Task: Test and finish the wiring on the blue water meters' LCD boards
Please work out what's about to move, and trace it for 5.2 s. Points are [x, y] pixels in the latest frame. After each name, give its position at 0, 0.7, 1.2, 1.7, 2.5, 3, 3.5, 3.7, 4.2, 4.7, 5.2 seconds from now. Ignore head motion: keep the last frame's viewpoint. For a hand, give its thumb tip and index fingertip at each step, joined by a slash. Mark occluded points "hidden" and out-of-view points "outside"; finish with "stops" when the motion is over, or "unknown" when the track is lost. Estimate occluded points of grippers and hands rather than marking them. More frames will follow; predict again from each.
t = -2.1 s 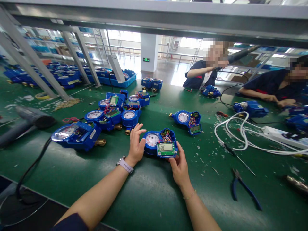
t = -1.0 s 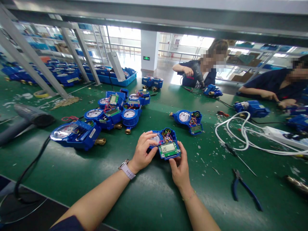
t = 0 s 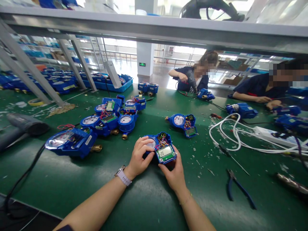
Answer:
green-handled screwdriver: [149, 100] [149, 100] [150, 100] [167, 100] [184, 107] [182, 107] [182, 105] [183, 102] [193, 135] [188, 188] [175, 188]
red rubber band: hidden hidden hidden hidden hidden hidden [234, 129] [233, 133] [217, 164] [186, 193] [187, 194]
left hand: [152, 152]/[153, 151] [171, 100]/[168, 98] [151, 103]/[148, 101] [167, 103]/[165, 103] [181, 109]/[183, 105] [181, 109]/[179, 104] [180, 107]/[179, 101] [181, 105]/[180, 100] [191, 145]/[185, 137] [193, 202]/[188, 183] [179, 190]/[180, 187]
right hand: [159, 163]/[172, 146] [179, 160]/[179, 153] unknown

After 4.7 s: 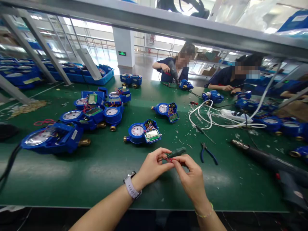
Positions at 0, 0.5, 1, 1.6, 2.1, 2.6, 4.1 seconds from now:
green-handled screwdriver: [171, 155] [164, 158] [162, 163] [167, 160] [164, 153] stops
red rubber band: [170, 160] [174, 162] [177, 163] [176, 164] [170, 164] [172, 156] [174, 157]
left hand: [175, 165]/[172, 154] [165, 161]/[166, 159] [166, 165]/[167, 165] [166, 160]/[169, 163] [162, 154]/[166, 149] [166, 159]/[169, 153] [169, 173]/[169, 166]
right hand: [174, 160]/[172, 162] [175, 160]/[174, 164] [176, 159]/[179, 162] [177, 160]/[174, 164] [164, 168]/[162, 168] [176, 157]/[173, 155] [179, 161]/[180, 157]

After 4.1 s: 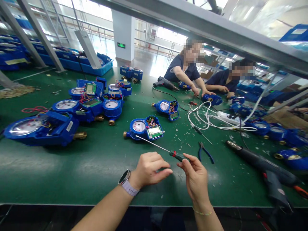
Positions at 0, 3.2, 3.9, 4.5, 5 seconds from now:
blue water meter: [143, 128] [144, 129] [144, 130] [151, 140] [151, 141]
LCD board in blue holder: [154, 132] [154, 132] [159, 133] [167, 153] [164, 158]
green-handled screwdriver: [166, 151] [139, 113] stops
red rubber band: [174, 154] [137, 115] stops
left hand: [173, 170]/[172, 163] [136, 139]/[131, 128] [138, 140]/[133, 126] [144, 147]/[142, 132] [142, 149]/[142, 132]
right hand: [182, 158]/[182, 155] [173, 190]/[171, 183] [154, 140]/[163, 129] [163, 159]/[170, 148] [161, 165]/[162, 160]

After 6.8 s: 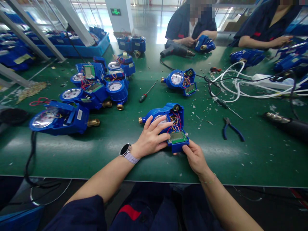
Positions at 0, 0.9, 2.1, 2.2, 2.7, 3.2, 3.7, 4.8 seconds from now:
LCD board in blue holder: [179, 140] [177, 142] [175, 140] [175, 139] [165, 134] [166, 138] [165, 145] [164, 150]
left hand: [168, 140]/[168, 139] [168, 143]/[169, 141] [166, 142]/[167, 138] [166, 143]/[168, 135] [166, 145]/[167, 125] [168, 148]/[166, 128] [164, 142]/[166, 138] [165, 145]/[170, 134]
right hand: [181, 144]/[174, 143] [181, 148]/[179, 132] [181, 158]/[185, 134] [180, 159]/[187, 135] [156, 184]/[155, 144] [165, 165]/[167, 148] [169, 155]/[169, 144] [174, 142]/[170, 141]

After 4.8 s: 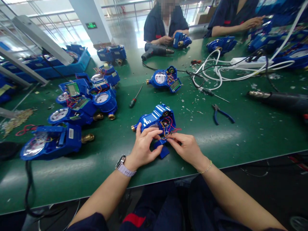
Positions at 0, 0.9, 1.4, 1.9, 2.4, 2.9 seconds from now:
right hand: [168, 138]/[165, 139] [166, 134]/[168, 137] [171, 146]/[171, 143] [167, 151]/[164, 143] [167, 148]/[163, 140] [168, 147]/[164, 139]

